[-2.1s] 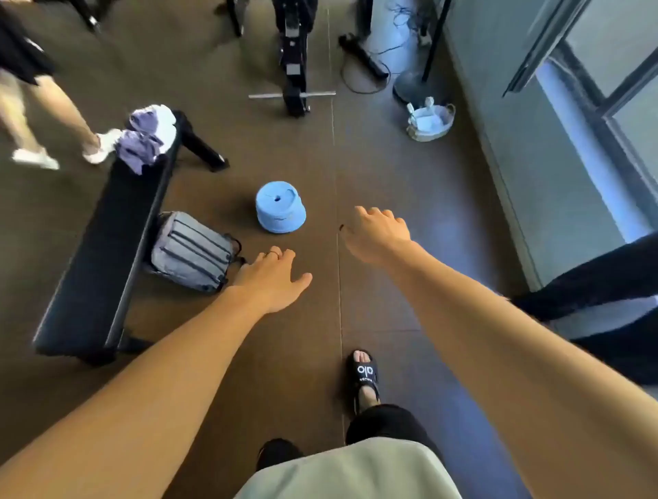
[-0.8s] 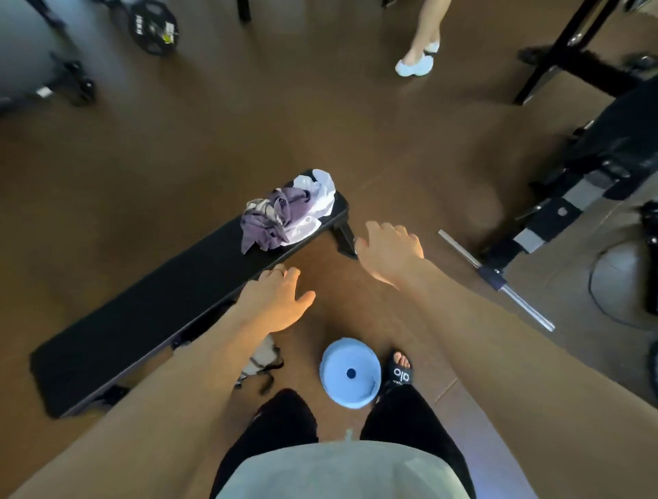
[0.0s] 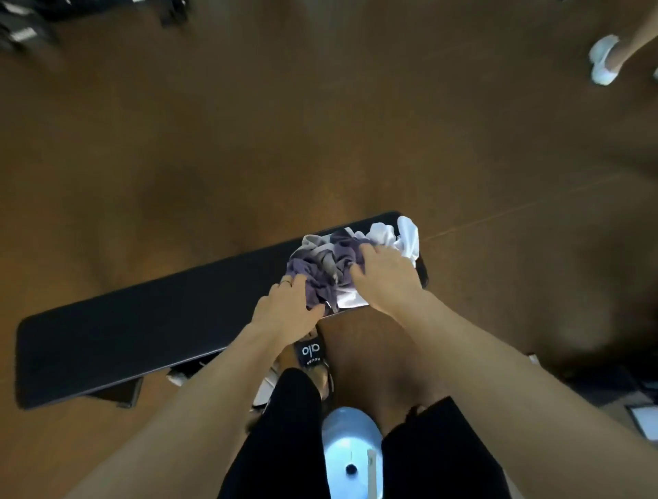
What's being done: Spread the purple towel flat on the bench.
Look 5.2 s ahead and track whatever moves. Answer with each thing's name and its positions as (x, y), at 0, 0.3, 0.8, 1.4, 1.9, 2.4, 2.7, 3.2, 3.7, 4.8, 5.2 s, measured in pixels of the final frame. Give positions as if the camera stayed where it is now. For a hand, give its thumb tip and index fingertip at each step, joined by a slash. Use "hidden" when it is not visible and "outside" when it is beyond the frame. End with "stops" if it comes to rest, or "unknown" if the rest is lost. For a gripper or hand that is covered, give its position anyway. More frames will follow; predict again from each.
purple towel: (317, 280) (313, 282) (312, 285) (309, 294) (295, 303) (268, 313) (257, 307) (263, 318) (247, 314) (177, 273) (212, 293)
left hand: (322, 303)/(304, 280) (319, 284)/(299, 252) (311, 270)/(309, 258) (293, 284)/(285, 282) (256, 301)/(262, 302) (216, 294)/(220, 299) (194, 294)/(199, 297) (240, 315)/(235, 304) (200, 318)/(203, 324) (103, 320)/(95, 317) (154, 356)/(149, 336)
right hand: (355, 260)/(364, 258) (316, 253)/(315, 247) (298, 255)/(301, 254) (308, 268)/(302, 273) (276, 291)/(274, 293) (250, 319)/(254, 308) (257, 300)/(270, 309) (230, 312)/(241, 316) (247, 300)/(256, 294) (227, 271)/(219, 266) (260, 313)/(254, 312)

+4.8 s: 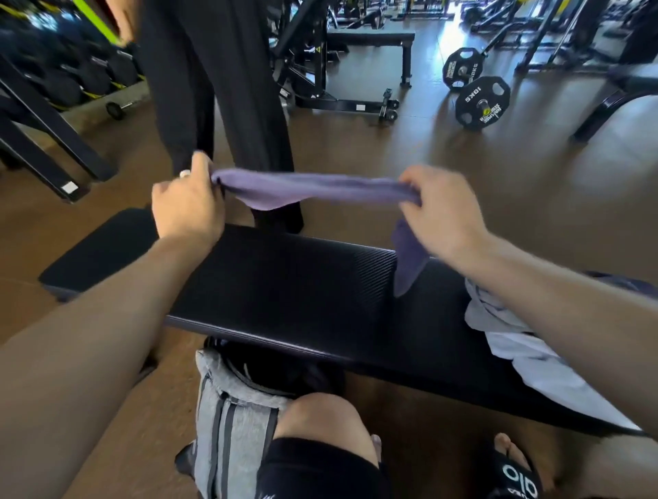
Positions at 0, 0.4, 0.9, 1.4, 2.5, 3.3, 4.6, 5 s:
purple towel: (324, 191) (320, 278) (310, 272) (313, 279) (326, 292) (333, 295) stops
left hand: (211, 180)/(206, 172) (206, 305)/(220, 276) (308, 321)/(314, 273) (386, 310)/(377, 321) (421, 327)/(404, 322) (416, 307)/(410, 297) (210, 287)/(189, 274) (190, 294)/(177, 289)
right hand: (410, 195)/(401, 185) (390, 323)/(382, 316) (413, 299)/(407, 297) (453, 286)/(442, 283) (451, 304)/(434, 304) (423, 284)/(420, 279) (319, 288)/(319, 263) (304, 308)/(301, 280)

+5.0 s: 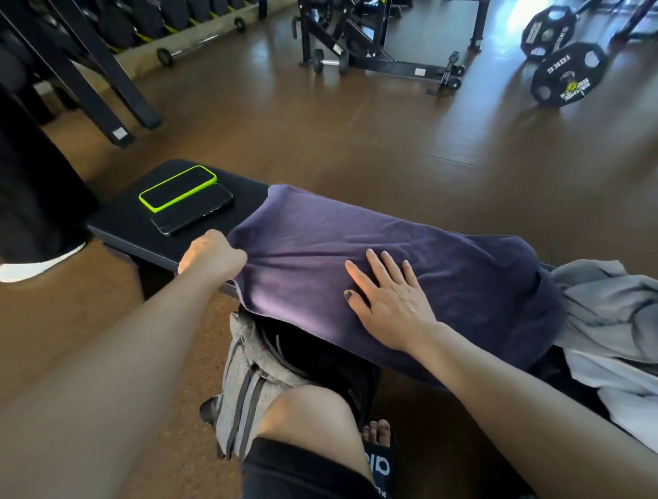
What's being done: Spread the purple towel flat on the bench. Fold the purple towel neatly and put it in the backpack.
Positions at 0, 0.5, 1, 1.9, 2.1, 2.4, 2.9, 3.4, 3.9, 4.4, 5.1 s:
purple towel: (386, 283) (378, 279) (388, 287) (357, 271) (360, 275) (360, 271) (354, 275) (361, 275) (368, 278) stops
left hand: (232, 256)/(218, 249) (283, 236)/(272, 208) (311, 211)/(301, 194) (549, 301)/(519, 275) (534, 314)/(524, 309) (495, 291)/(490, 279) (512, 325)/(508, 309) (517, 321)/(510, 308) (549, 381)/(532, 361) (572, 399)/(563, 393) (551, 402)/(563, 316)
right hand: (351, 289)/(349, 257) (346, 289)/(345, 256) (350, 260)/(352, 232) (542, 260)/(542, 251) (531, 269)/(523, 253) (535, 254)/(531, 238) (556, 282)/(553, 267) (544, 274)/(534, 269) (548, 286)/(538, 270) (559, 294)/(550, 283) (527, 256)/(523, 261)

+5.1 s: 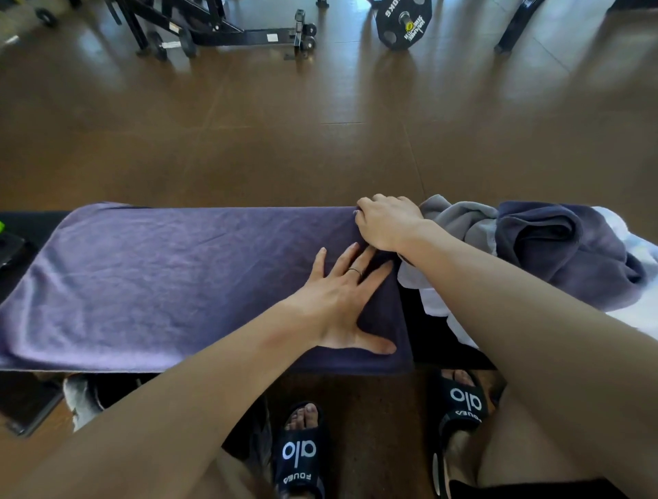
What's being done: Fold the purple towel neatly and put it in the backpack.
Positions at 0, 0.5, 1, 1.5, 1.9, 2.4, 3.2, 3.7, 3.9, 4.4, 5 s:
purple towel: (211, 286) (209, 287) (214, 288) (234, 300) (228, 293) (230, 292) (229, 283) (160, 287) (132, 285) (146, 286) (141, 284)
left hand: (393, 341)/(392, 257) (420, 368)/(412, 270) (412, 374)/(417, 316) (227, 235)/(217, 224) (156, 210)/(157, 205) (145, 194)/(128, 182) (405, 369)/(412, 333) (116, 274)/(98, 300) (4, 298)/outside outside (91, 336)/(3, 342)
right hand: (359, 207)/(364, 211) (354, 209)/(362, 200) (359, 210)/(370, 198) (279, 222)/(278, 208) (191, 234)/(197, 212) (209, 210)/(211, 187) (381, 202)/(379, 193) (289, 130)/(282, 126) (197, 140)/(187, 128) (94, 190)/(100, 175) (224, 204)/(233, 190)

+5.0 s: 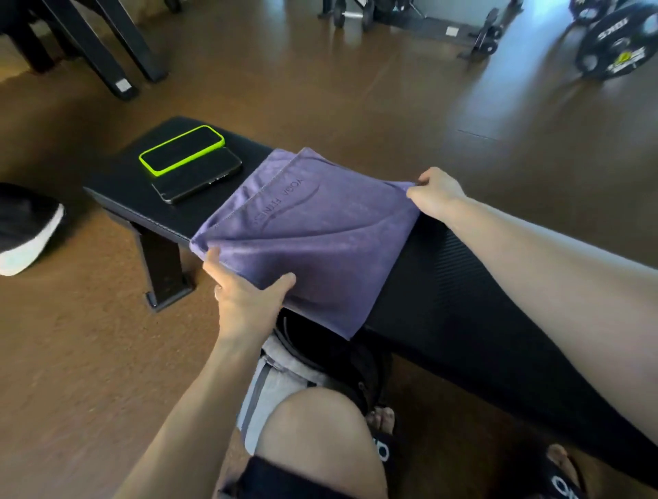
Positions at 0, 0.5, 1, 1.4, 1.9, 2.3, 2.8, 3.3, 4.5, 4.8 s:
purple towel: (319, 237) (396, 271) (421, 281) (426, 287) (429, 290) (430, 291) (452, 292) (455, 298) (463, 305) (460, 305)
left hand: (300, 273)/(228, 245) (396, 349)/(365, 317) (330, 252)/(304, 236) (324, 257)/(307, 250) (324, 273)/(317, 264) (323, 266)/(316, 266) (448, 215)/(444, 171) (471, 220)/(492, 207) (479, 228)/(503, 217) (480, 228)/(489, 219)
right hand: (414, 192)/(420, 181) (499, 222)/(501, 218) (440, 203)/(440, 185) (432, 201)/(443, 208) (446, 195)/(449, 183) (434, 197)/(429, 189) (487, 225)/(493, 214) (504, 233)/(506, 227) (513, 216)/(516, 209) (522, 217)/(521, 211)

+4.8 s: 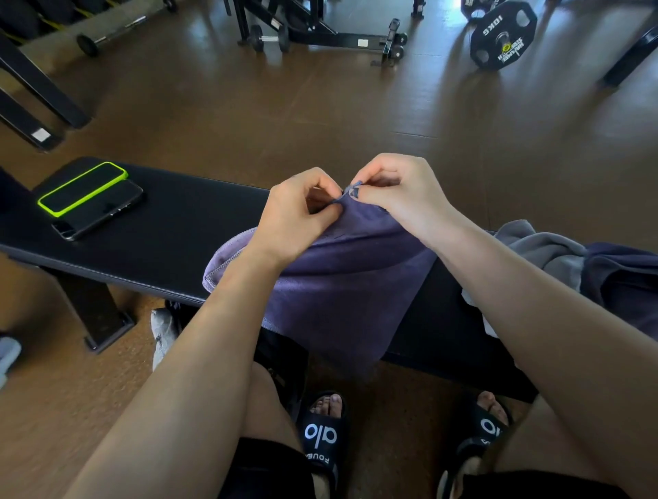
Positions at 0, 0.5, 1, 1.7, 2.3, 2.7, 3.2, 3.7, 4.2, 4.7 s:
purple towel: (334, 280) (346, 268) (349, 254) (350, 234) (354, 205) (360, 170) (384, 105) (356, 261) (355, 276) (359, 274)
left hand: (332, 211)/(335, 202) (313, 217)/(302, 220) (259, 211)/(248, 217) (246, 172)/(245, 165) (235, 115)/(241, 106) (235, 73)/(241, 66) (262, 94)/(265, 75) (244, 299)/(250, 300) (238, 325)/(255, 310) (330, 246)/(327, 218)
right hand: (361, 196)/(358, 191) (404, 171)/(387, 161) (448, 162)/(433, 150) (485, 158)/(469, 147) (499, 110)/(484, 105) (515, 78)/(498, 77) (552, 99)/(526, 88) (446, 333)/(435, 323) (429, 364)/(427, 357) (378, 275)/(399, 246)

